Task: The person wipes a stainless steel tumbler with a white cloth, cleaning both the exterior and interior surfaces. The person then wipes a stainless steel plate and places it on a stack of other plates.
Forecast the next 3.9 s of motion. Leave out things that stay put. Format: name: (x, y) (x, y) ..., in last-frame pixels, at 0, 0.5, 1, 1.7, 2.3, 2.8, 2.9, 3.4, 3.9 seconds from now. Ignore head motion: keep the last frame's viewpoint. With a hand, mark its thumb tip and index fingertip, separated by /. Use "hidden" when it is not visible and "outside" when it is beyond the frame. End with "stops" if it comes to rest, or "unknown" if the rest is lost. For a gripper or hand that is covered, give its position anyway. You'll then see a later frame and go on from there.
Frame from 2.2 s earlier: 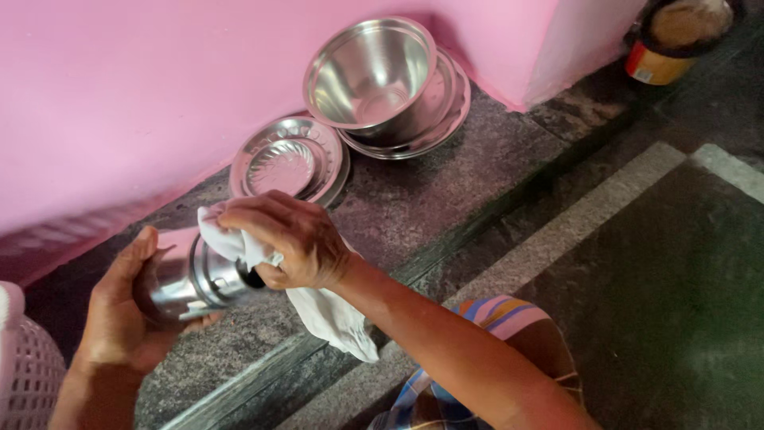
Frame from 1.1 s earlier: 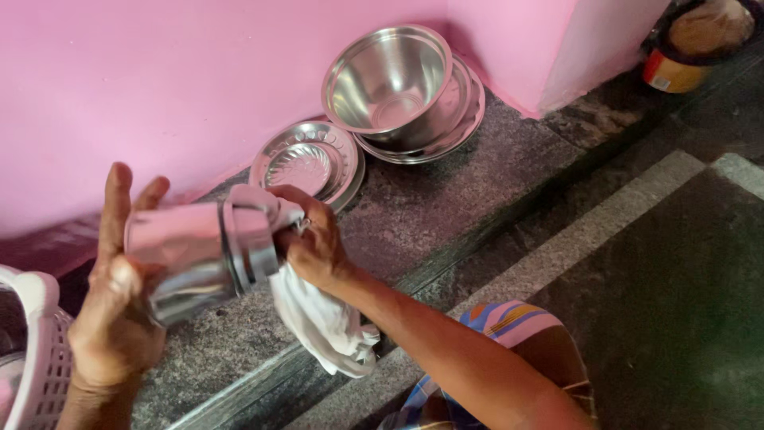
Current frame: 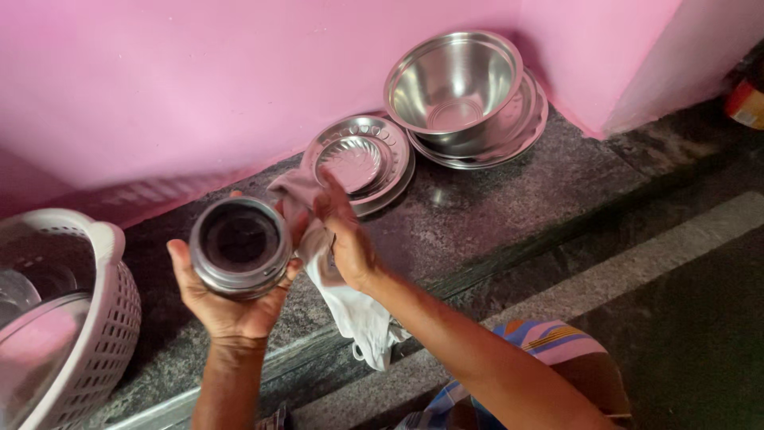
stainless steel tumbler jar: (240, 247) (259, 249) (313, 202) (314, 193) (318, 203) (313, 203) (309, 206) (302, 257) (304, 248)
white cloth: (338, 287) (334, 301) (334, 301) (228, 247) (282, 288) (297, 282) (300, 281) (305, 324) (308, 315)
left hand: (166, 245)/(242, 200) (193, 253)/(235, 223) (251, 238)/(247, 230) (180, 236)/(207, 217) (231, 249)/(245, 238) (241, 240)/(245, 241) (255, 234)/(251, 240) (269, 211)/(271, 222) (244, 194)/(266, 224)
right hand: (330, 194)/(327, 168) (313, 204)/(308, 184) (339, 183)/(329, 185) (340, 190)/(345, 177) (306, 232)/(350, 189) (302, 237)/(341, 191) (291, 249)/(330, 191) (289, 285)/(305, 215) (309, 239)/(321, 233)

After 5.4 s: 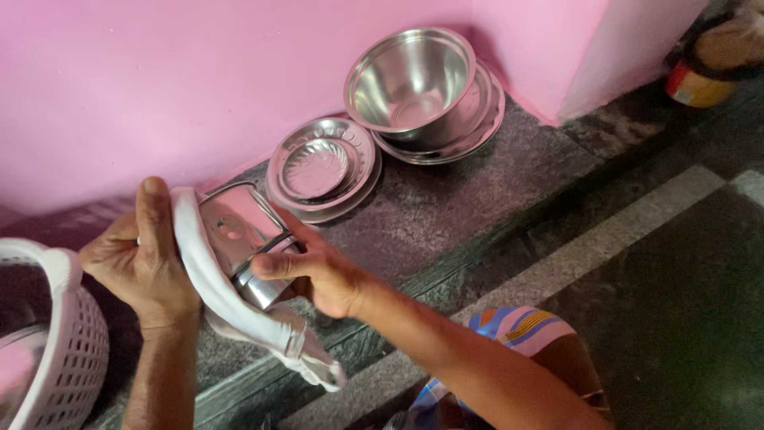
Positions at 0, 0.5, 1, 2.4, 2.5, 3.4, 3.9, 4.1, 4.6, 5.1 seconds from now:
stainless steel tumbler jar: (245, 239) (259, 233) (275, 247) (257, 234) (270, 232) (284, 245) (269, 228) (278, 226) (277, 245) (269, 234)
white cloth: (239, 313) (256, 308) (250, 323) (258, 318) (265, 317) (276, 319) (265, 299) (271, 281) (270, 295) (264, 311)
left hand: (153, 192)/(189, 241) (207, 191)/(228, 233) (211, 202)/(218, 249) (189, 203)/(210, 238) (216, 201)/(228, 226) (243, 198)/(248, 231) (212, 190)/(222, 229) (229, 185)/(230, 223) (229, 190)/(232, 234) (198, 195)/(213, 244)
right hand: (266, 263)/(255, 204) (259, 274)/(275, 193) (286, 266)/(270, 242) (281, 278)/(276, 208) (269, 293)/(293, 182) (268, 296)/(296, 173) (256, 291)/(274, 183) (248, 327)/(280, 185) (292, 231)/(264, 226) (289, 245)/(265, 231)

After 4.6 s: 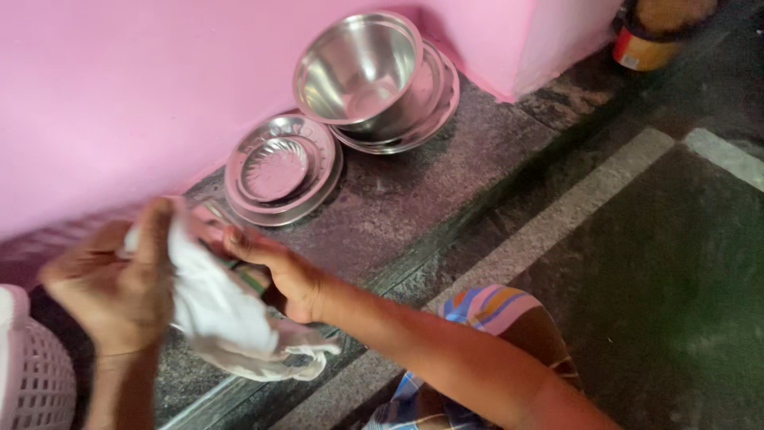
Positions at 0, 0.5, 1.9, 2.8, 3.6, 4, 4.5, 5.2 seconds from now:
stainless steel tumbler jar: (227, 251) (216, 241) (218, 229) (234, 232) (237, 244) (218, 261) (233, 266) (211, 255)
white cloth: (221, 305) (221, 321) (228, 309) (223, 317) (224, 320) (205, 325) (214, 308) (194, 334)
left hand: (160, 199)/(171, 245) (128, 207)/(156, 258) (118, 194)/(154, 246) (147, 194)/(178, 235) (193, 215)/(185, 233) (132, 268)/(155, 269) (180, 242)/(182, 249) (121, 231)/(148, 258)
right hand: (241, 235)/(218, 232) (236, 250)/(215, 237) (217, 280)/(223, 206) (224, 295)/(226, 191) (226, 297)/(222, 191) (241, 259)/(219, 270) (204, 331)/(214, 209) (236, 252)/(204, 264)

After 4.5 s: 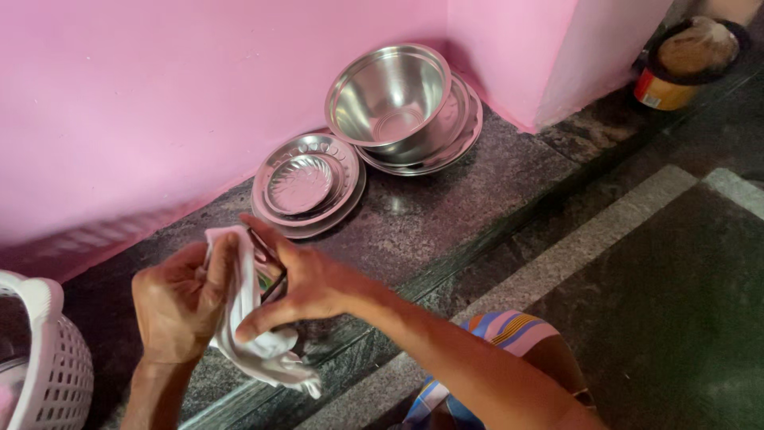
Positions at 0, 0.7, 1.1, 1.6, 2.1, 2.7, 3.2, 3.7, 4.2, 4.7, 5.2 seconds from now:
stainless steel tumbler jar: (266, 271) (249, 259) (250, 246) (271, 250) (254, 251) (262, 245) (261, 247) (264, 214) (248, 246) (247, 262) (260, 218)
white cloth: (245, 311) (228, 333) (225, 318) (262, 327) (251, 328) (257, 321) (240, 313) (270, 278) (249, 317) (258, 346) (289, 318)
left hand: (220, 245)/(219, 252) (173, 231)/(193, 258) (198, 229)/(203, 230) (235, 216)/(233, 218) (163, 213)/(193, 248) (171, 210)/(202, 246) (167, 227)/(209, 252) (204, 236)/(221, 211) (178, 250)/(215, 235) (170, 241)/(225, 224) (190, 237)/(239, 218)
right hand: (239, 331)/(251, 216) (275, 258)/(239, 268) (252, 305)/(252, 205) (245, 308)/(282, 186) (264, 268)/(264, 230) (284, 245)/(266, 250) (272, 267)/(277, 227) (273, 263)/(273, 196) (246, 278)/(270, 202) (249, 283)/(276, 198) (264, 254)/(271, 192)

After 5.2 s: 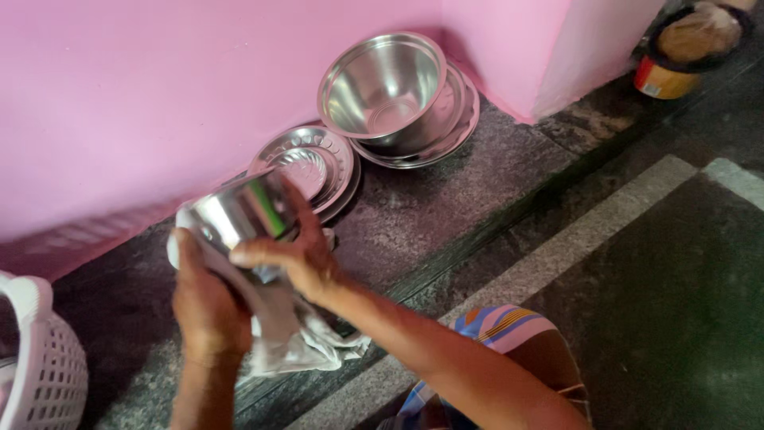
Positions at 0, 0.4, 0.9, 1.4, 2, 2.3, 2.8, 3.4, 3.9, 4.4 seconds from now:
stainless steel tumbler jar: (242, 219) (243, 228) (243, 236) (253, 235) (256, 258) (255, 249) (244, 248) (238, 239) (235, 239) (216, 205)
white cloth: (277, 320) (253, 317) (238, 310) (205, 311) (225, 306) (227, 313) (219, 299) (212, 286) (214, 287) (235, 284)
left hand: (170, 241)/(222, 219) (172, 239)/(214, 223) (182, 245)/(192, 242) (154, 255)/(156, 266) (233, 255)/(221, 233) (236, 248)/(225, 241) (220, 215)/(219, 224) (188, 206)/(194, 213) (188, 198)/(189, 212) (156, 200)/(173, 197)
right hand: (245, 257)/(254, 192) (247, 257)/(258, 213) (251, 256)/(270, 210) (256, 256)/(283, 198) (247, 288)/(243, 236) (245, 299)/(257, 215) (221, 330)/(251, 204) (227, 316)/(240, 211) (236, 302)/(236, 211) (282, 219)/(219, 247)

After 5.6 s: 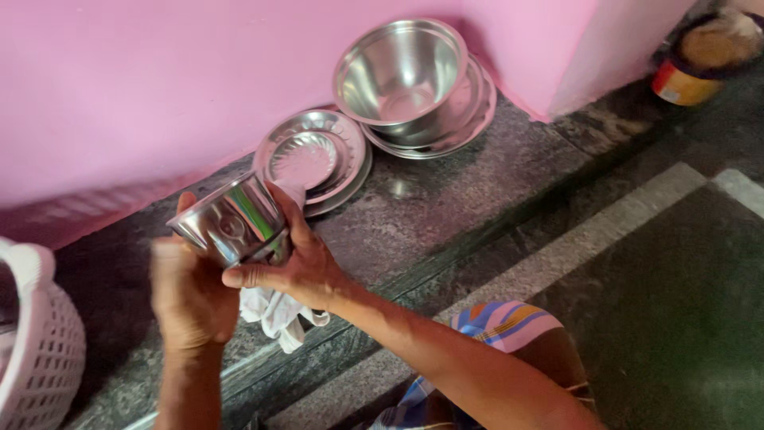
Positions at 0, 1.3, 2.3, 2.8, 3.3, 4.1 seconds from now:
stainless steel tumbler jar: (233, 225) (157, 231) (223, 245) (181, 229) (153, 214) (215, 236)
white cloth: (275, 311) (233, 226) (283, 216) (260, 238) (216, 226) (264, 220)
left hand: (165, 236)/(197, 198) (199, 226)/(185, 217) (206, 239)/(154, 227) (201, 232)/(146, 218) (202, 228)/(160, 208) (169, 232)/(183, 193)
right hand: (235, 283)/(262, 182) (234, 227)/(232, 188) (249, 230)/(247, 207) (264, 221)/(251, 220) (258, 222)/(249, 225) (277, 192)/(256, 181)

